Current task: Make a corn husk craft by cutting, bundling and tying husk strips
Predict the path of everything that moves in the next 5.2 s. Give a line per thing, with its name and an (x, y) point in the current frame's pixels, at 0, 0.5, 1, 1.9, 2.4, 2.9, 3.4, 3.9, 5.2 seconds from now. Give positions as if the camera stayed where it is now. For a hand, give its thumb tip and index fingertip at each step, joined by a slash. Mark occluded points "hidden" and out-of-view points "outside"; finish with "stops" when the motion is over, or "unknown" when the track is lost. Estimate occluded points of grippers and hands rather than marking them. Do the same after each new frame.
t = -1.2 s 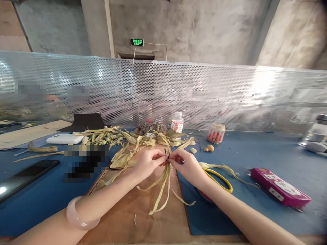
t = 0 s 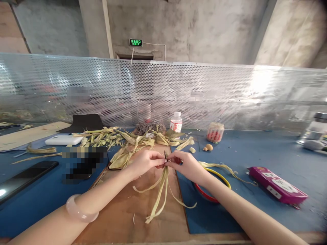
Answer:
tied bundle of corn husk strips: (164, 179) (162, 177) (169, 178) (159, 178) (158, 177) (160, 179) (155, 176) (165, 183) (158, 168)
left hand: (166, 161)/(166, 165) (166, 160)/(166, 162) (167, 160)/(167, 161) (167, 161)/(167, 162) (166, 161)/(168, 162) (167, 162)/(168, 163) (167, 162)/(169, 162) (167, 162)/(166, 165) (161, 148)/(161, 150)
right hand: (167, 163)/(167, 162) (168, 160)/(167, 160) (171, 160)/(169, 163) (168, 162)/(167, 164) (168, 162)/(167, 164) (167, 163)/(167, 164) (167, 164)/(166, 165) (168, 164)/(169, 166) (172, 159)/(173, 158)

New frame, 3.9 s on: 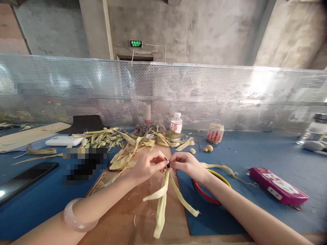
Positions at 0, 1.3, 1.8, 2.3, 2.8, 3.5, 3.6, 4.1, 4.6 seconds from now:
tied bundle of corn husk strips: (166, 184) (159, 169) (158, 167) (159, 169) (160, 169) (159, 173) (159, 173) (159, 173) (157, 171)
left hand: (167, 163)/(167, 166) (162, 149)/(161, 151) (159, 147)/(159, 150) (162, 153)/(162, 154) (165, 153)/(166, 151) (159, 150)/(160, 157) (158, 150)/(159, 157) (160, 152)/(160, 158) (166, 155)/(165, 146)
right hand: (169, 165)/(170, 167) (173, 160)/(174, 159) (176, 161)/(176, 159) (173, 160)/(167, 160) (172, 154)/(171, 161) (175, 156)/(172, 163) (176, 156)/(171, 163) (177, 156)/(172, 161) (173, 154)/(169, 157)

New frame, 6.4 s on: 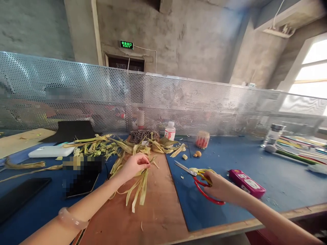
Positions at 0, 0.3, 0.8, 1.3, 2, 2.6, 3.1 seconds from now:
tied bundle of corn husk strips: (142, 182) (141, 183) (141, 184) (142, 187) (132, 192) stops
scissors with red and yellow handles: (200, 178) (185, 181) (170, 178) (166, 176) (155, 185) (159, 190) (162, 191)
left hand: (151, 165)/(149, 165) (150, 162)/(148, 167) (151, 164)/(150, 167) (151, 169)/(151, 171) (152, 179)/(153, 183) (151, 179)/(151, 184) (152, 180)/(152, 187)
right hand: (204, 186)/(203, 182) (190, 190)/(190, 181) (177, 188)/(179, 181) (172, 185)/(173, 176) (169, 195)/(180, 199) (172, 203)/(185, 202) (172, 204)/(184, 206)

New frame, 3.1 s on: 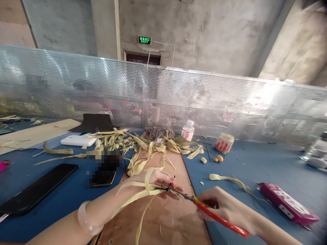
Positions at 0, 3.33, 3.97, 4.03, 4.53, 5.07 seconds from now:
tied bundle of corn husk strips: (152, 191) (162, 211) stops
scissors with red and yellow handles: (202, 205) (202, 236) (192, 228) (192, 228) (189, 227) (188, 226)
left hand: (173, 182)/(173, 188) (169, 197)/(166, 193) stops
right hand: (197, 212)/(211, 217) (200, 222)/outside (189, 211)/outside (188, 210)/outside (185, 211)/outside (183, 211)/(187, 244)

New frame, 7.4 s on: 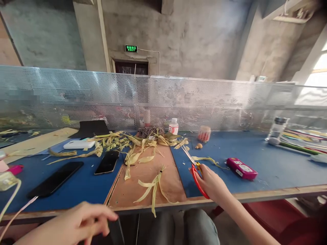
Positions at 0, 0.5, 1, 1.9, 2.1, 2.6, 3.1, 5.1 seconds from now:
tied bundle of corn husk strips: (156, 184) (156, 182) (144, 152) (158, 156) (158, 155) (156, 160) (157, 159) (156, 157)
scissors with red and yellow handles: (197, 171) (180, 157) (178, 162) (181, 158) stops
right hand: (194, 169)/(199, 174) (178, 154)/(182, 152) (176, 162)/(180, 161) (161, 152)/(159, 157) (161, 150)/(158, 159) (157, 159)/(155, 153) (159, 154)/(158, 147) (155, 162)/(154, 146)

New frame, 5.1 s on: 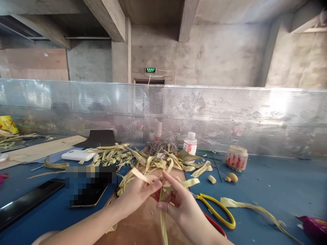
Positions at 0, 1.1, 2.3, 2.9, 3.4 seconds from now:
left hand: (162, 182)/(166, 189) (167, 191)/(172, 183) (160, 180)/(158, 195) (162, 184)/(156, 190) (163, 182)/(163, 181)
right hand: (159, 207)/(160, 173) (160, 206)/(158, 174) (164, 199)/(160, 173) (162, 201)/(162, 171) (161, 206)/(159, 174)

